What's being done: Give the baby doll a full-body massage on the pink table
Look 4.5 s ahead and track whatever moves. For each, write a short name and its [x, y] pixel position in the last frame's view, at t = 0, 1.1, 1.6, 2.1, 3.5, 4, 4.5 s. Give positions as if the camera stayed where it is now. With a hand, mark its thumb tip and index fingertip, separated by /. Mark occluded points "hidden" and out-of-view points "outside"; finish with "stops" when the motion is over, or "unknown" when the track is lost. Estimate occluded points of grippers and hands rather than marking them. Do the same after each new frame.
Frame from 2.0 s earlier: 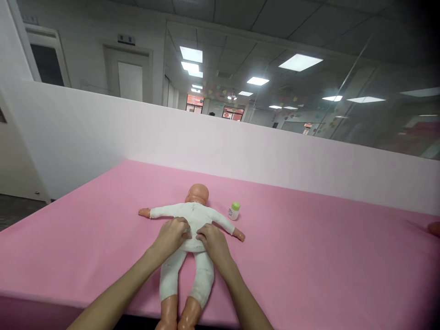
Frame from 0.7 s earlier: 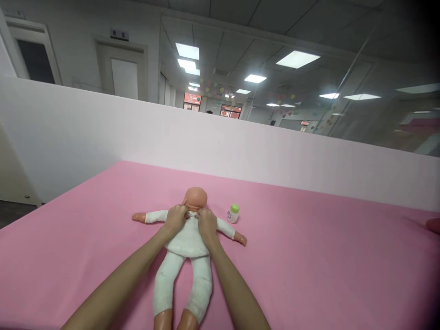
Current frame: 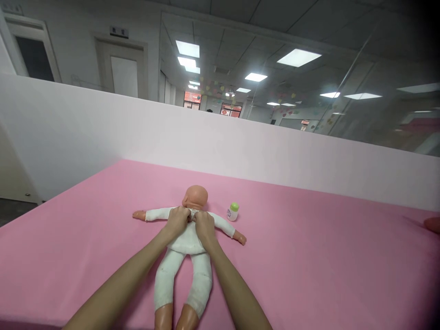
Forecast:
left hand: [187, 218]/[188, 222] [187, 228]/[187, 234] [184, 236]/[182, 244] [186, 235]/[181, 244] [188, 217]/[187, 223] [187, 223]/[185, 230] [191, 231]/[186, 237]
right hand: [197, 217]/[195, 224] [197, 230]/[197, 238] [198, 234]/[194, 241] unknown

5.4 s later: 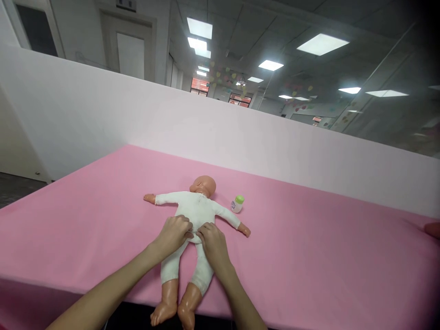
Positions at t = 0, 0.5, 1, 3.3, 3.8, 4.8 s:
left hand: [191, 232]/[188, 238] [196, 199]/[199, 201] [192, 199]/[193, 203] [194, 230]/[187, 234] [198, 217]/[189, 221] [209, 191]/[195, 173]
right hand: [201, 232]/[198, 239] [209, 202]/[206, 198] [204, 204]/[202, 206] [204, 232]/[200, 233] [217, 213]/[217, 227] [209, 212]/[211, 203]

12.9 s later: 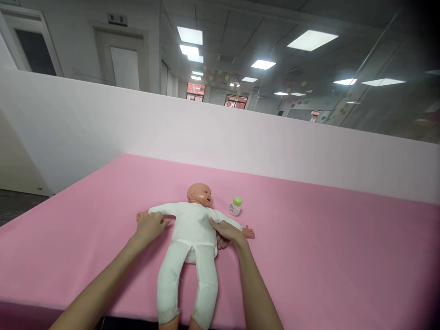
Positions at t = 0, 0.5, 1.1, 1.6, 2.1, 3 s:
left hand: [166, 219]/[161, 228] [195, 191]/[194, 191] [199, 189]/[197, 191] [200, 206]/[196, 192] [199, 207]/[193, 194] [219, 194]/[233, 206]

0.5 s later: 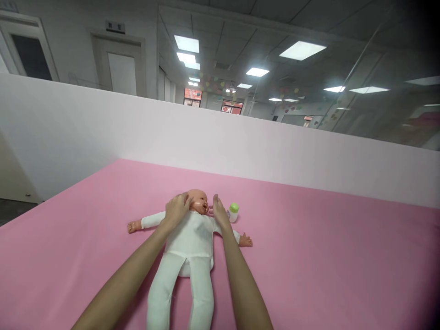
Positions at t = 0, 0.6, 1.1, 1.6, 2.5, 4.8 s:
left hand: [191, 197]/[190, 197] [195, 196]/[193, 197] [196, 213]/[192, 199] [195, 214]/[189, 201] [216, 200]/[229, 213] unknown

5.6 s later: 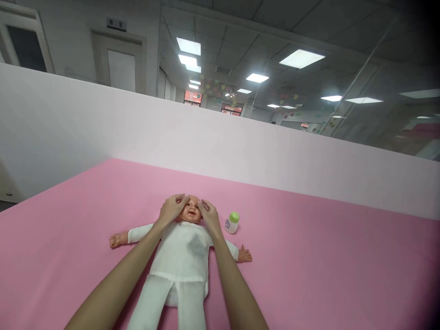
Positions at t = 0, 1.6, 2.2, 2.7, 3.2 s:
left hand: [189, 196]/[188, 197] [190, 200]/[187, 207] [188, 206]/[186, 205] [182, 214]/[188, 199] [185, 220]/[185, 203]
right hand: [199, 201]/[199, 199] [196, 202]/[195, 202] [191, 214]/[192, 202] [195, 216]/[195, 198] [189, 222]/[194, 198]

